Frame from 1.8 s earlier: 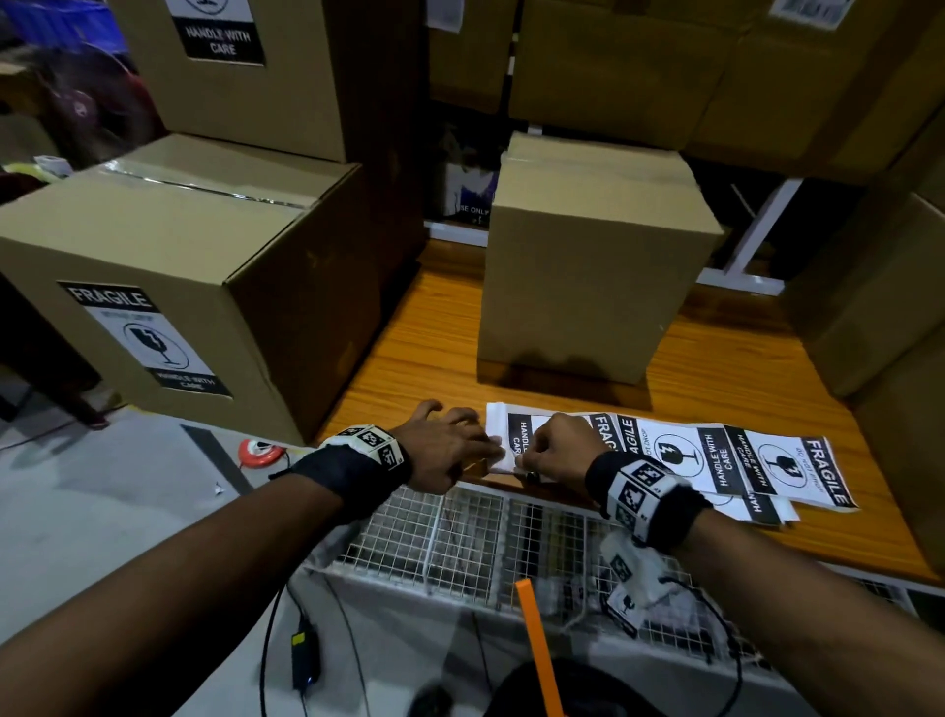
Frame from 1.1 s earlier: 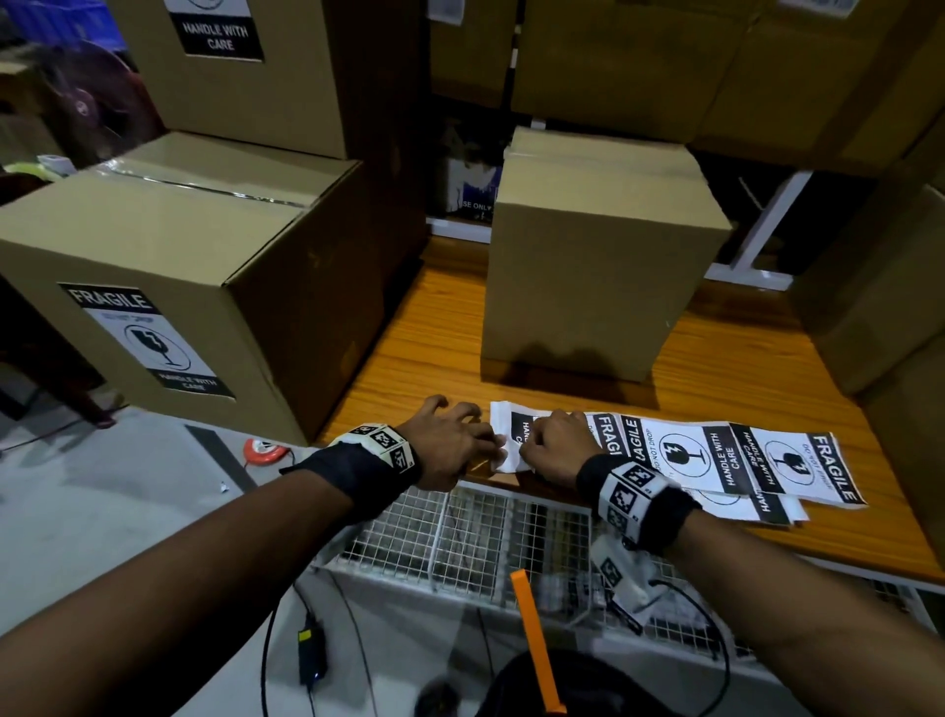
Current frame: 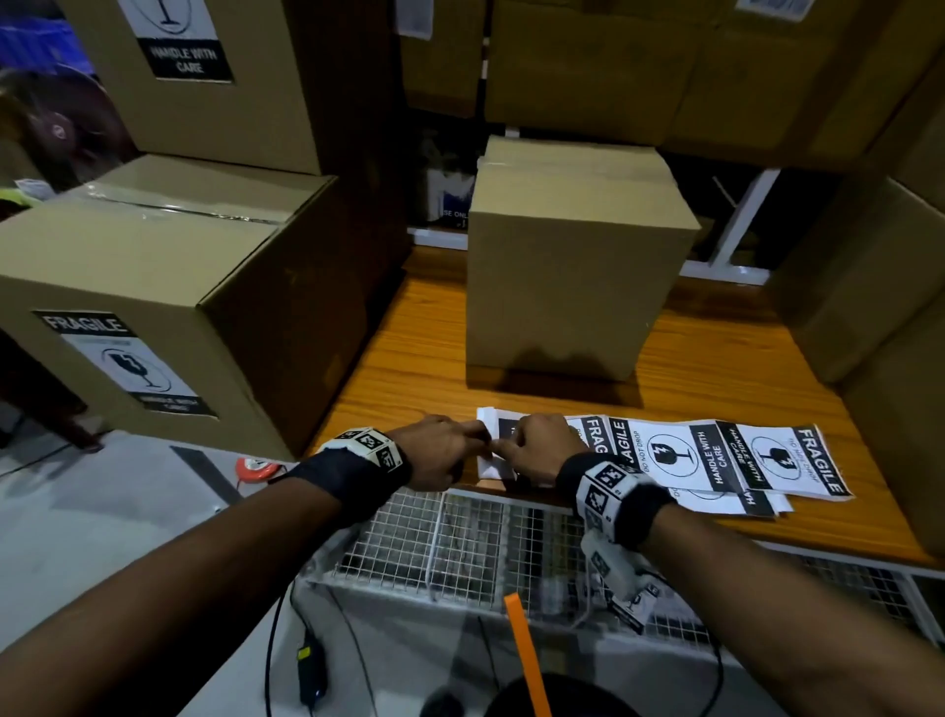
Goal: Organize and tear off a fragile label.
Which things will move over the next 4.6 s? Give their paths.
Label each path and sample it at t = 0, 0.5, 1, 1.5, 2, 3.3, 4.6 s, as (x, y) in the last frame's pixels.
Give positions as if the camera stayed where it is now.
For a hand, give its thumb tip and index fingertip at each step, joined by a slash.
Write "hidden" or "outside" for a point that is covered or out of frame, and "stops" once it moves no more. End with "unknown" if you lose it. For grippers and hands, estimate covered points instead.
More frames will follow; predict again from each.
black and white fragile label: (520, 423) (503, 433) (500, 441) (505, 437) (518, 436) (544, 453) (557, 472)
left hand: (454, 466)/(489, 450) (457, 465)/(489, 436) (452, 460)/(486, 442) (450, 463)/(496, 448) (457, 465)/(496, 451) (470, 471)/(510, 445) (566, 459)/(583, 433)
right hand: (492, 444)/(521, 470) (494, 452)/(516, 459) (501, 447)/(506, 452) (509, 439)/(513, 446) (514, 437)/(526, 457) (610, 470)/(580, 450) (602, 423)/(600, 437)

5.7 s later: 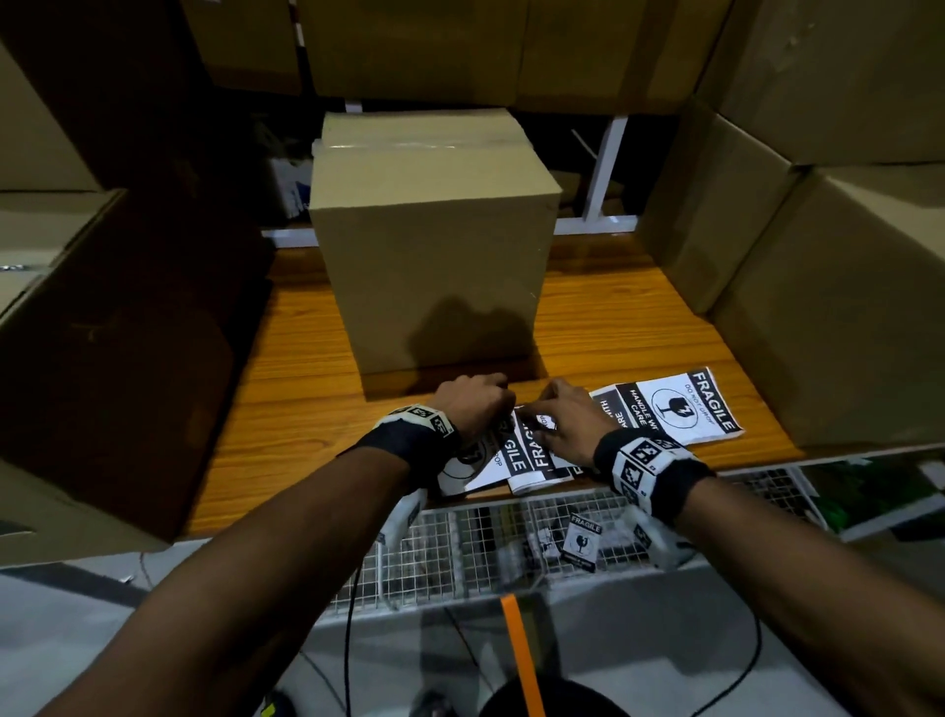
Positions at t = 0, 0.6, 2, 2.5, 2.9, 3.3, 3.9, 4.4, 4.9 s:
left hand: (506, 415)/(505, 404) (510, 406)/(508, 402) (511, 428)/(519, 414) (516, 418)/(518, 410) (506, 424)/(509, 418) (496, 439)/(501, 430) (497, 406)/(506, 392) (521, 461)/(533, 439) (519, 452)/(531, 449)
right hand: (534, 432)/(520, 408) (531, 441)/(519, 425) (546, 456)/(519, 426) (545, 457)/(541, 441) (545, 455)/(542, 439) (545, 457)/(539, 435) (544, 462)/(539, 441) (546, 461)/(548, 440) (544, 458)/(539, 441)

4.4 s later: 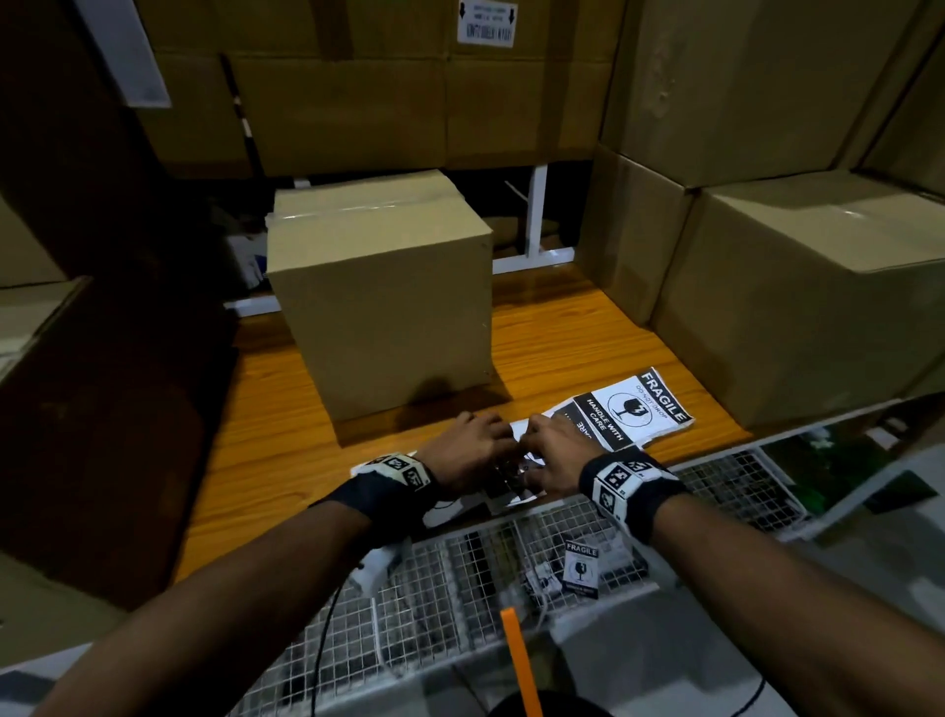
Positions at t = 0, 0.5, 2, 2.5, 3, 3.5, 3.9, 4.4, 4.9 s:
black and white fragile label: (455, 501) (448, 502) (455, 479) (457, 482) (473, 487) stops
left hand: (496, 481)/(505, 458) (494, 472)/(504, 468) (468, 473)/(482, 440) (494, 411)/(455, 452) (483, 449)/(465, 465) (473, 453)/(465, 460) (476, 450)/(460, 458) (487, 439)/(477, 454) (475, 454)/(475, 459)
right hand: (520, 478)/(520, 458) (518, 475)/(512, 460) (507, 460)/(524, 448) (521, 471)/(497, 456) (536, 470)/(500, 446) (516, 476)/(492, 448) (517, 479)/(483, 435) stops

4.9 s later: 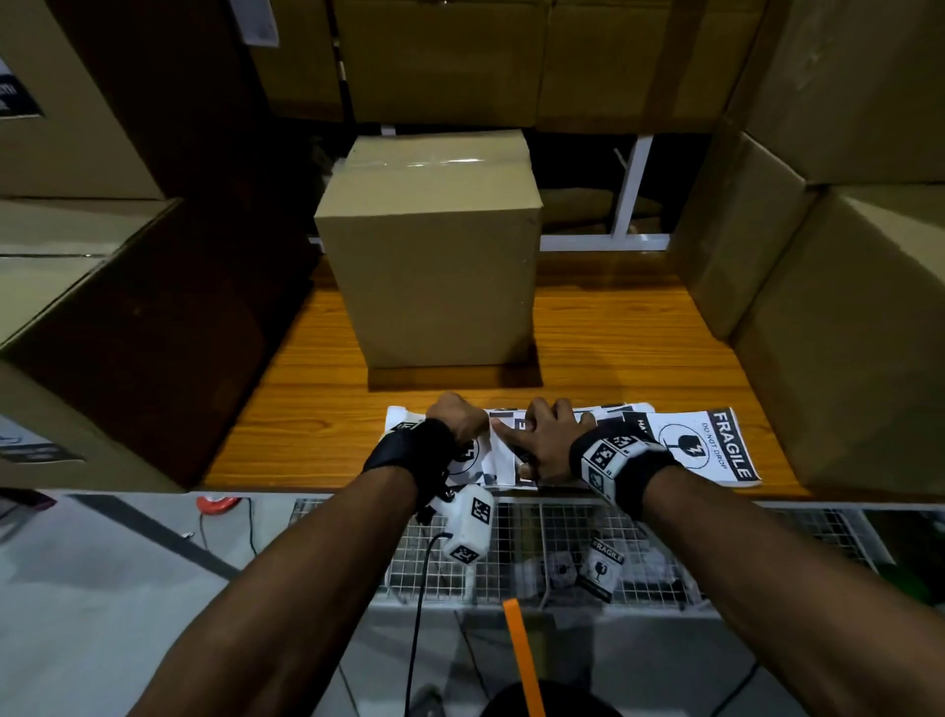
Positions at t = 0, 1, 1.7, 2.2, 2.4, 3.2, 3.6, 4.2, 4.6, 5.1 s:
black and white fragile label: (467, 460) (458, 464) (458, 460) (437, 446) (443, 442) (457, 446) (455, 441) (457, 462) stops
left hand: (483, 429)/(481, 434) (466, 436)/(463, 440) (464, 435)/(453, 436) (493, 434)/(471, 482) (514, 452)/(476, 476) (461, 464)/(444, 463) (470, 466)/(445, 464) (472, 424)/(461, 447) (450, 440)/(440, 450) (450, 438)/(434, 438)
right hand: (514, 464)/(491, 415) (518, 463)/(493, 417) (529, 471)/(500, 441) (525, 479)/(501, 445) (528, 479)/(503, 446) (528, 479)/(497, 447) (532, 483)/(496, 444) (537, 485)/(493, 437) (530, 481)/(494, 440) (504, 458)/(484, 418)

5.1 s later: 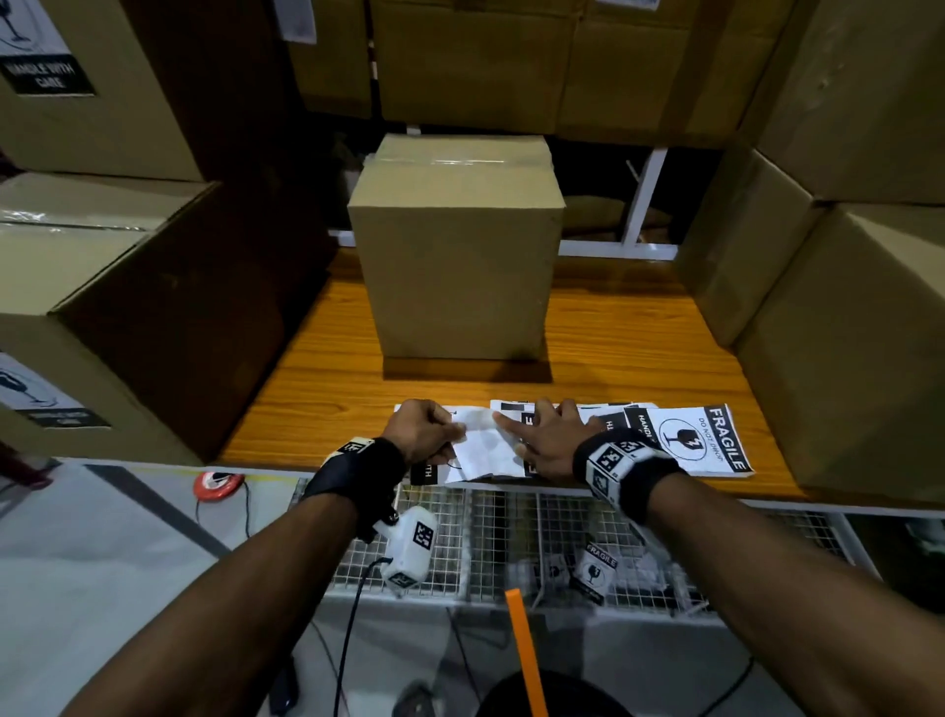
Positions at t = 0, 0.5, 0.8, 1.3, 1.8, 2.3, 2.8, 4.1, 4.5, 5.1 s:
black and white fragile label: (470, 448) (474, 448) (476, 450) (469, 450) (468, 450) (467, 449) (461, 447) (446, 453) (441, 453) (452, 461)
left hand: (463, 426)/(449, 425) (467, 425)/(469, 386) (468, 432)/(469, 425) (460, 423)/(454, 406) (445, 430)/(442, 421) (443, 422)/(439, 426) (472, 445)/(465, 459) (430, 466)/(421, 462) (425, 465)/(406, 441) (431, 422)/(443, 435)
right hand: (515, 447)/(496, 409) (517, 452)/(497, 411) (519, 457)/(497, 414) (520, 452)/(496, 413) (523, 451)/(498, 414) (521, 452)/(493, 409) (518, 467)/(496, 410) (535, 467)/(519, 439) (537, 462)/(492, 414) (538, 463)/(488, 421)

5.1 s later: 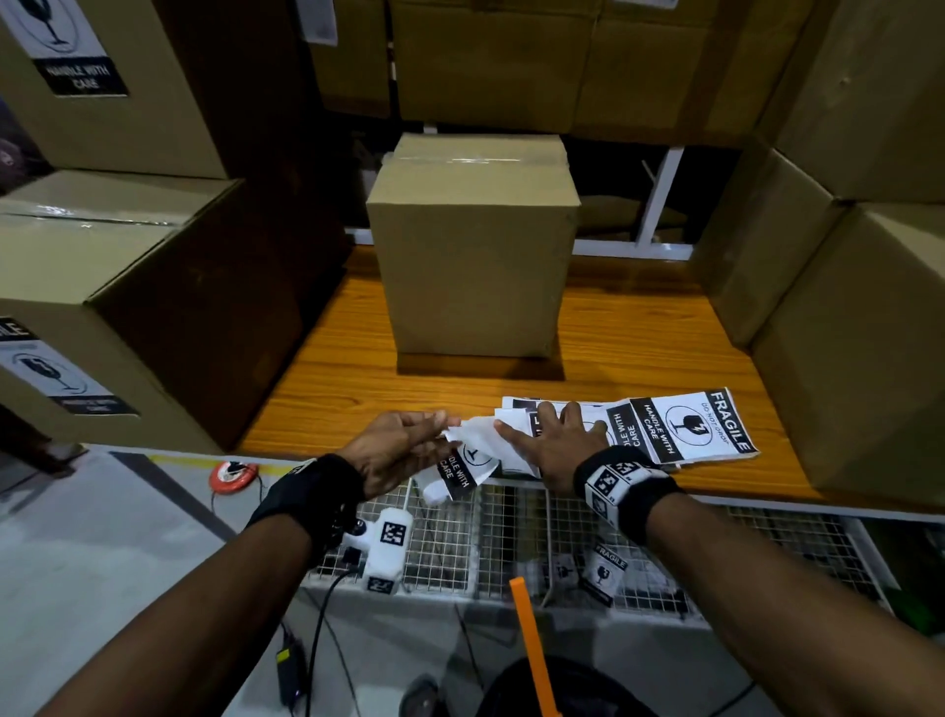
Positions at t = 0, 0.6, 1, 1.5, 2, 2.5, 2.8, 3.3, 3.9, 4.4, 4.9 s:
black and white fragile label: (465, 455) (452, 459) (440, 457) (424, 456) (408, 458) (399, 458) (398, 459) (385, 462) (371, 465) (361, 467) (283, 471)
translucent white backing sheet: (515, 444) (511, 454) (505, 452) (498, 451) (488, 450) (465, 454) (464, 456) (458, 454) (449, 448) (446, 450) (436, 451)
left hand: (444, 416)/(456, 430) (438, 447)/(416, 419) (418, 452)/(414, 442) (392, 451)/(388, 443) (377, 456)/(372, 450) (376, 454)/(368, 447) (367, 456)/(362, 447) (352, 462)/(347, 452) (337, 466)/(333, 457) (319, 470)/(318, 460) (233, 473)/(235, 465)
right hand: (550, 460)/(500, 417) (551, 467)/(500, 417) (552, 466)/(500, 417) (553, 462)/(500, 417) (550, 460)/(497, 419) (474, 458)/(455, 434) (476, 460)/(455, 432) stops

